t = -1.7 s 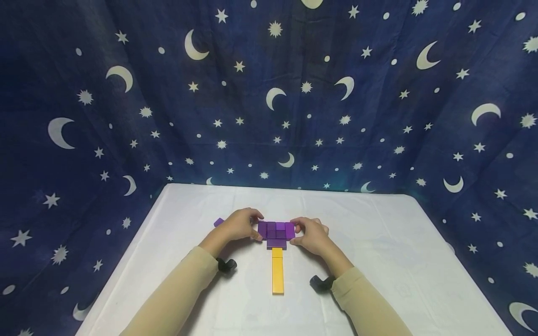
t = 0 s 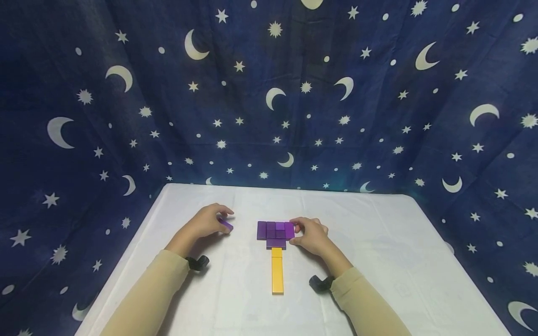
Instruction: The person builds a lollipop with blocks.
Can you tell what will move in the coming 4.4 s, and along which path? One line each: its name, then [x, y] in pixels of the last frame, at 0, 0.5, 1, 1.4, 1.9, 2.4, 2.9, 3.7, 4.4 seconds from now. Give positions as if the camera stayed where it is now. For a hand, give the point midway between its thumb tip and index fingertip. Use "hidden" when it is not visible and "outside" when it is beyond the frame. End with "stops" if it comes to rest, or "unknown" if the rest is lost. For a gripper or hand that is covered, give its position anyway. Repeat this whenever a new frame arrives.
purple rectangular block: [224, 225] [223, 225] [224, 226] [227, 225] [234, 223] [241, 219] [251, 215] [262, 213] [269, 213]
left hand: [232, 223] [224, 226] [223, 228] [225, 227] [232, 226] [239, 222] [250, 218] [262, 216] [268, 216]

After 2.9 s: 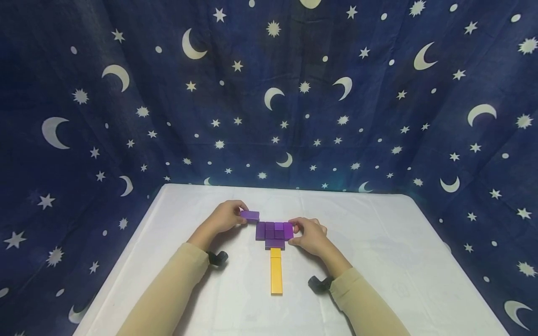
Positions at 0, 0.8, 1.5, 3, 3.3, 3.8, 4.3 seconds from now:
purple rectangular block: [250, 216] [261, 213] [267, 213] [273, 218] stops
left hand: [248, 218] [260, 216] [266, 216] stops

